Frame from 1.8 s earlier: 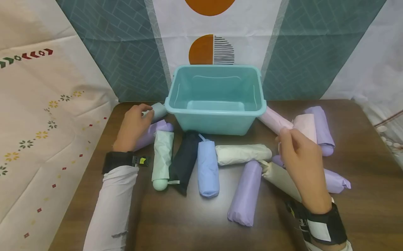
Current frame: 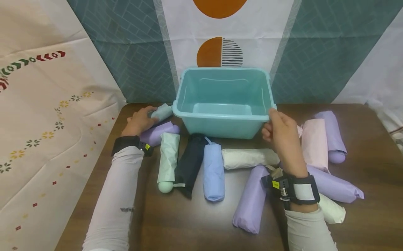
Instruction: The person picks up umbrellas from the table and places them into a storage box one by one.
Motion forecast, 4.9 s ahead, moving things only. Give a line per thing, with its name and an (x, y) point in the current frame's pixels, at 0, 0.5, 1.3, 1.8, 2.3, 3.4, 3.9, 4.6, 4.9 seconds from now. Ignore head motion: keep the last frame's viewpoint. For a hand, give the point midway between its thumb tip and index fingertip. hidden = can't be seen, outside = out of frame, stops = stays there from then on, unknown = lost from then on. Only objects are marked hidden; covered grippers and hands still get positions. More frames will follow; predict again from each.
grey-blue folded umbrella: (157, 115) (156, 115) (155, 117) (156, 115) (155, 109) (169, 75) (170, 72) (179, 79) (182, 80)
left hand: (154, 113) (154, 113) (154, 116) (157, 115) (156, 107) (172, 66) (174, 62) (181, 68) (184, 70)

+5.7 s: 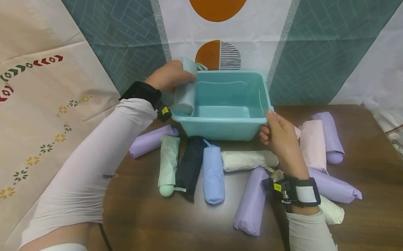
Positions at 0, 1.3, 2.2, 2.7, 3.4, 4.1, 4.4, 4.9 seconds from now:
grey-blue folded umbrella: (185, 89) (197, 109) stops
left hand: (186, 75) (195, 100) (196, 76) (175, 81) (158, 108) (159, 135) (160, 137) (161, 141)

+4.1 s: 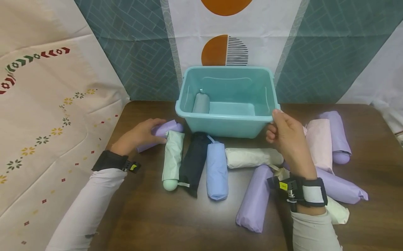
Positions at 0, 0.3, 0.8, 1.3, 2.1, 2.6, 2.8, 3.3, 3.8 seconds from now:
lavender folded umbrella: (157, 135) (158, 134) (158, 134) (158, 132) (155, 124) (156, 115) (154, 105) (157, 87) (169, 77)
left hand: (163, 130) (164, 132) (165, 136) (161, 132) (155, 123) (156, 114) (155, 104) (155, 87) (170, 74)

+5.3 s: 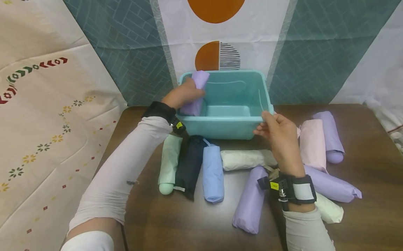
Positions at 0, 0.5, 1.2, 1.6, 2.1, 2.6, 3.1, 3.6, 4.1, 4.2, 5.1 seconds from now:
lavender folded umbrella: (195, 94) (197, 96) (200, 101) (200, 103) (199, 105) (210, 109) stops
left hand: (194, 87) (193, 92) (199, 96) (199, 98) (197, 86) (176, 79) (160, 93) (168, 120) (177, 139) (177, 139) (170, 137)

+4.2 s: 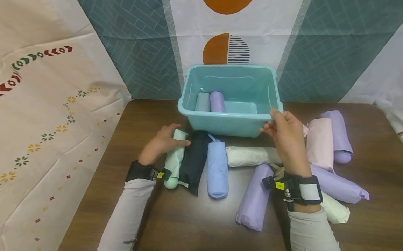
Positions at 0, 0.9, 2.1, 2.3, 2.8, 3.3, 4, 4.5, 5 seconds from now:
mint green folded umbrella: (175, 158) (172, 155) (179, 144) (166, 144) (166, 145) (169, 146) (172, 150) (173, 151) (169, 141)
left hand: (182, 133) (174, 131) (188, 144) (187, 145) (165, 145) (169, 145) (163, 125) (167, 133) (167, 123)

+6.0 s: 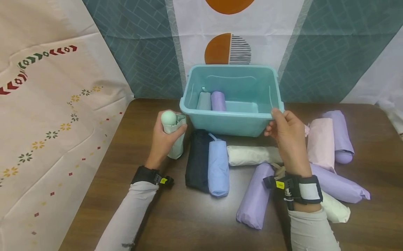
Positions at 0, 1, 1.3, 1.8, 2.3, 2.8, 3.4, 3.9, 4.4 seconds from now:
mint green folded umbrella: (174, 133) (168, 128) (166, 115) (173, 92) (186, 72) (197, 76) (200, 83) (203, 87) (203, 88)
left hand: (177, 119) (171, 112) (168, 98) (174, 73) (188, 51) (199, 55) (207, 64) (208, 68) (210, 77)

